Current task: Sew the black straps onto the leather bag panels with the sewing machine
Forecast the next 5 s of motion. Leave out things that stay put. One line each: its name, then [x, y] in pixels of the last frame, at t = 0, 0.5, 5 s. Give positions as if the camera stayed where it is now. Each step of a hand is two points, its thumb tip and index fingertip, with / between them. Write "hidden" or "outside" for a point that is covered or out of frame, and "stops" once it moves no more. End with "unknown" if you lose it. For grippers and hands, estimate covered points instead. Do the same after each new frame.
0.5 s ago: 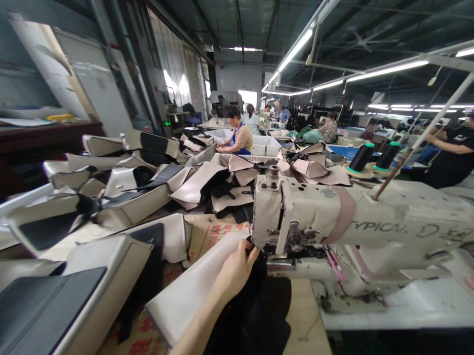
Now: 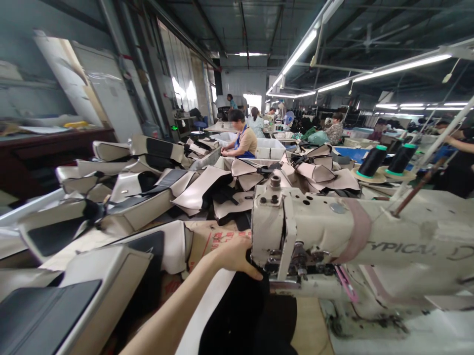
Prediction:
beige and black leather bag panel: [230, 311] [178, 350] hidden
beige and black leather bag panel: [74, 306] [74, 306] outside
left hand: [259, 278]/[261, 259] outside/[199, 346] unknown

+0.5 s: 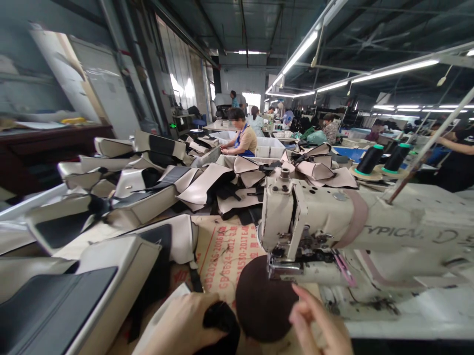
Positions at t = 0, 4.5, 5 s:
beige and black leather bag panel: [81, 301] outside outside
right hand: [286, 313]/[287, 279] [227, 328]/[229, 337] unknown

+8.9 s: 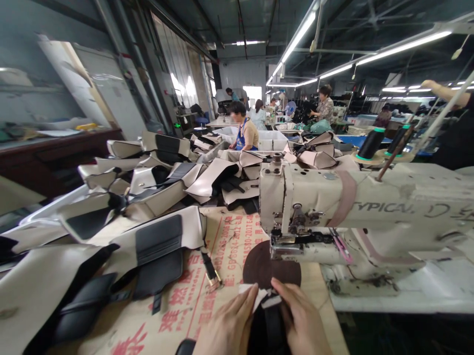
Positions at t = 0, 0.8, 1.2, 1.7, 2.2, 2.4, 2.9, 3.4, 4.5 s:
beige and black leather bag panel: [259, 333] [262, 320] [260, 322] [254, 323] [259, 336] [264, 331] [261, 328] [238, 332] [231, 261]
black strap with gold buckle: [273, 323] [275, 314] [277, 312] [278, 314] [280, 317] [279, 311] [278, 309] [279, 313] [244, 262]
right hand: [288, 305]/[272, 282] [291, 296]/[275, 292] [288, 295]/[285, 305] [285, 292]/[276, 288] [287, 290]/[280, 290] [286, 287]/[279, 286] [284, 283]/[279, 285] [282, 283]/[279, 288] [273, 247]/[262, 255]

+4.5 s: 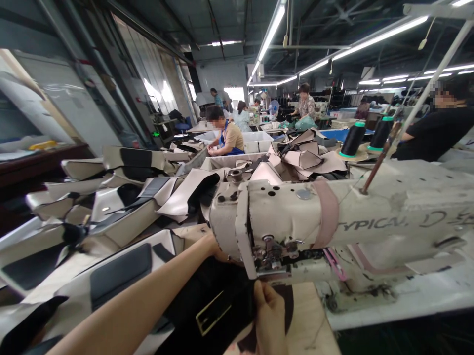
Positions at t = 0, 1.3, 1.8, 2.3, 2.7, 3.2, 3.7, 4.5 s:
beige and black leather bag panel: [204, 311] [170, 310] [174, 318] [177, 316] [174, 306] [172, 304] [170, 305] [170, 308]
black strap with gold buckle: [221, 308] [217, 293] [224, 290] [223, 285] [213, 282] [217, 283] [215, 285] [213, 287]
right hand: [256, 282]/[245, 291] [259, 287]/[250, 290] [258, 285]/[249, 286] [258, 285]/[249, 291] [257, 282]/[248, 285] [257, 281]/[251, 290] [256, 281]/[252, 294] [258, 280]/[254, 294]

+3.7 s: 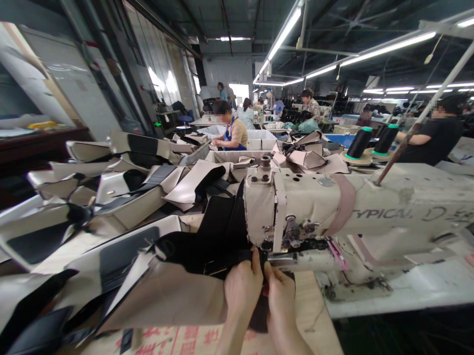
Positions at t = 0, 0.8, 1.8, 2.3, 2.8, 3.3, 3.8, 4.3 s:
beige and black leather bag panel: [185, 278] [185, 280] [185, 276] [186, 277] [183, 281] [188, 275] [192, 264] [192, 261]
black strap with gold buckle: [226, 264] [224, 265] [224, 259] [224, 260] [223, 264] [224, 259] [225, 254] [226, 250]
left hand: [255, 255]/[254, 275] [255, 254]/[254, 273] [255, 252]/[253, 271] [255, 251]/[252, 271] [255, 252]/[252, 274] [255, 251]/[253, 270] [254, 248]/[252, 266] [252, 247]/[251, 260]
right hand: [265, 263]/[259, 275] [266, 261]/[262, 275] [412, 277]/[415, 255] [399, 291]/[407, 273] [412, 291]/[410, 274] [263, 264]/[268, 282] [265, 261]/[266, 281] [303, 278]/[295, 292]

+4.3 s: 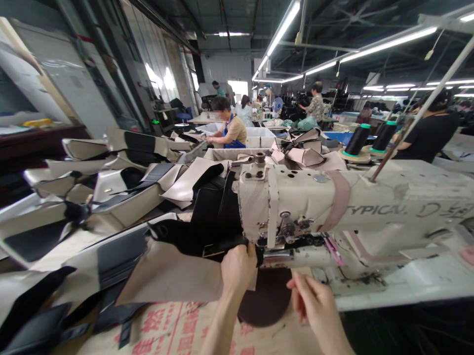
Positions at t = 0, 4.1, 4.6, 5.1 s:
beige and black leather bag panel: [189, 258] [190, 256] [178, 262] hidden
black strap with gold buckle: [222, 248] [238, 247] [221, 242] hidden
left hand: [249, 245]/[248, 258] [249, 266]/[250, 258] [217, 265]/[226, 250] unknown

